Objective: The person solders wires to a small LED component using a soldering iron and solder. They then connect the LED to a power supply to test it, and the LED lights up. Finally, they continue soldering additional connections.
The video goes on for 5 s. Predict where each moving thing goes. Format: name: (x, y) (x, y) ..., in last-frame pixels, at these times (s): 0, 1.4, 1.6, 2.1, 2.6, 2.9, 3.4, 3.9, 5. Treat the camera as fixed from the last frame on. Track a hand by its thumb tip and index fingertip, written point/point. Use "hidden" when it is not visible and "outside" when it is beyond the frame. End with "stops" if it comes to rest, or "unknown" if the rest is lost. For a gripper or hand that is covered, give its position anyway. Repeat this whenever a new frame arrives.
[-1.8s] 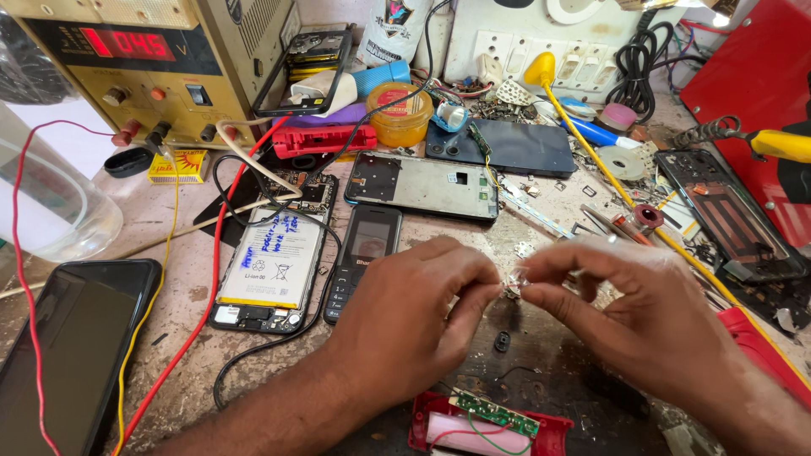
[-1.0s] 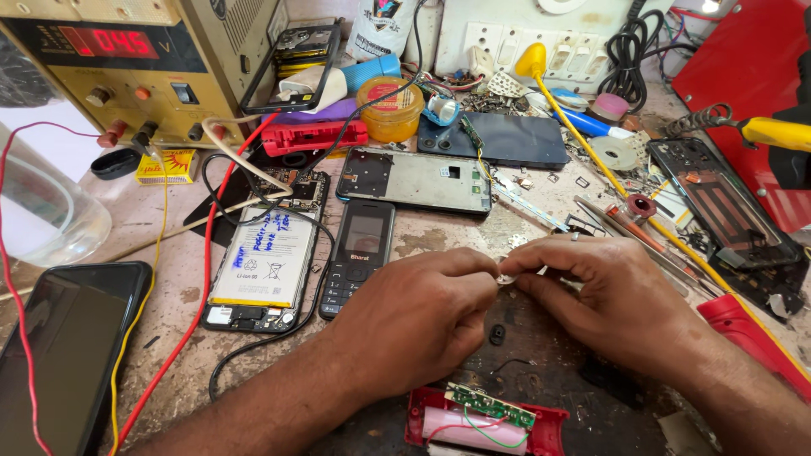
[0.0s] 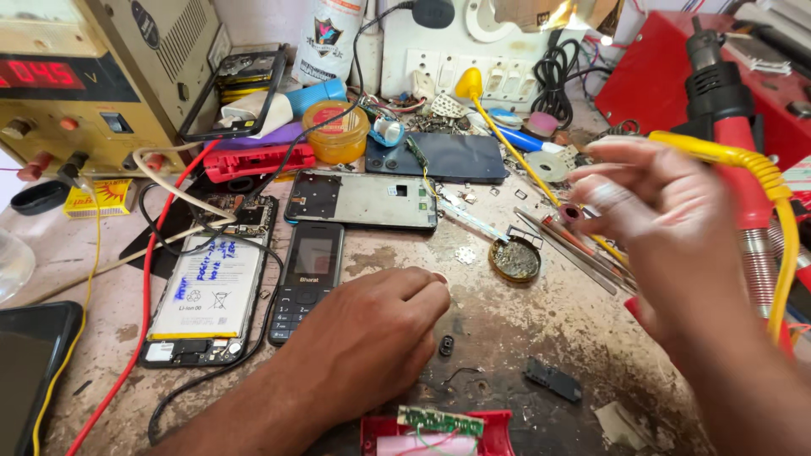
yellow soldering iron: (684, 146) (670, 213) (664, 216) (658, 219) (678, 228) (657, 254) (594, 272) (583, 272) (577, 275)
right hand: (580, 176)/(589, 141) (672, 194)/(665, 192) (671, 202)/(667, 200) (668, 200)/(666, 194) (700, 212)/(675, 230) (698, 240)/(672, 244) (606, 261)/(609, 248) (593, 259)/(598, 245) (581, 267)/(593, 253)

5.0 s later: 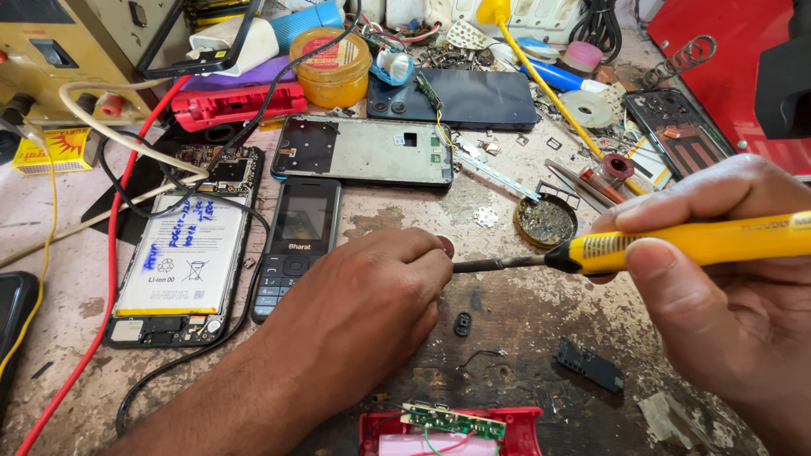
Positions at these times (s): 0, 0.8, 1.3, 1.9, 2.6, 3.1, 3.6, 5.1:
right hand: (641, 240)/(656, 220) (640, 249)/(653, 232) (631, 256)/(645, 234) (637, 256)/(648, 232) (627, 250)/(636, 233) (633, 241)/(640, 225) (641, 251)/(647, 234) (632, 256)/(637, 237)

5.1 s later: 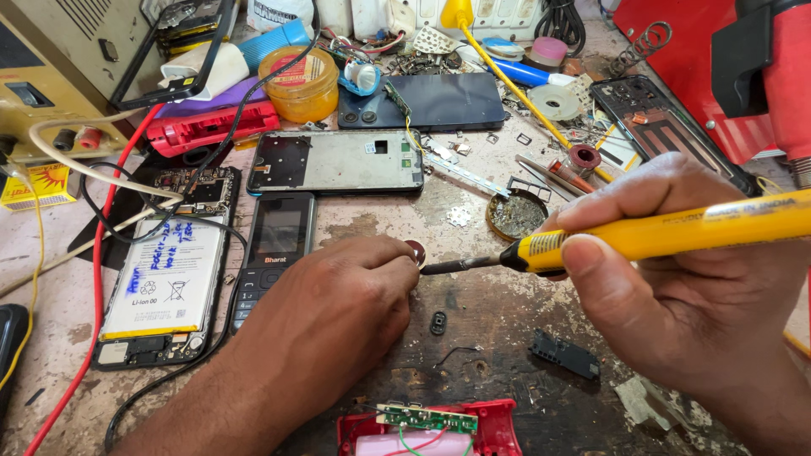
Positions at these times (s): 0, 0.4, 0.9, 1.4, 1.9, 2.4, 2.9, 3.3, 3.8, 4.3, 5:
yellow soldering iron: (588, 246) (586, 255) (588, 255) (666, 205) (503, 222) (501, 194) (562, 172) (557, 177) (539, 184) (472, 234) (495, 251)
small LED with silver reflector: (414, 253) (414, 253) (414, 254) (412, 251) (407, 251) (425, 244) (453, 236) (458, 245) (444, 244) (416, 268) (395, 270)
short thin red wire: hidden hidden hidden hidden hidden hidden (425, 256) (402, 253) (399, 268) (397, 284) (328, 261)
left hand: (400, 304)/(389, 300) (400, 303)/(389, 300) (400, 303)/(389, 300) (400, 300)/(389, 297) (402, 301)/(403, 285) (413, 313)/(404, 292) (430, 275)/(434, 267) (422, 263)/(433, 271) (418, 268)/(425, 273) (388, 265)/(383, 245) (423, 389)/(414, 355)
right hand: (576, 245)/(582, 226) (569, 256)/(582, 235) (563, 256)/(585, 237) (672, 183)/(686, 172) (470, 268)/(481, 228) (472, 272)/(491, 205) (512, 265)/(551, 182) (509, 273)/(540, 193) (502, 276)/(543, 195) (449, 291)/(454, 236) (491, 345)/(485, 273)

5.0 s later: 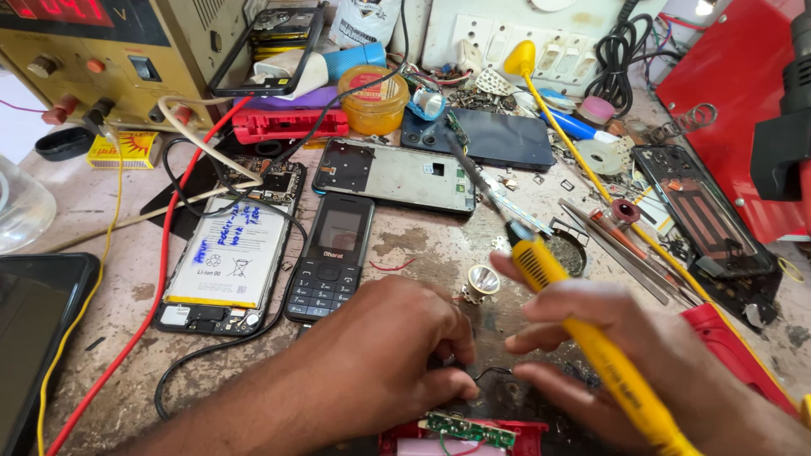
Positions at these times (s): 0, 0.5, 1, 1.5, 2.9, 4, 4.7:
yellow soldering iron: (554, 285) (517, 302) (583, 268) (620, 285) (662, 224) (626, 227) (772, 279)
small round flux tin: (564, 253) (564, 253) (564, 253) (564, 253) (562, 273) (559, 291) (549, 312)
short thin black wire: (490, 370) (500, 353) (511, 336) (523, 309) (505, 291) (513, 303) hidden
left hand: (467, 402)/(458, 369) (469, 382)/(459, 372) (477, 346)/(476, 344) (508, 338)/(506, 304) (493, 309)/(482, 303) (488, 326)/(489, 320) (462, 335)/(456, 335)
right hand: (533, 372)/(546, 304) (504, 373)/(511, 321) (520, 362)/(569, 286) (549, 330)/(613, 282) (552, 321)/(627, 217) (553, 331)/(591, 219) outside/(782, 278)

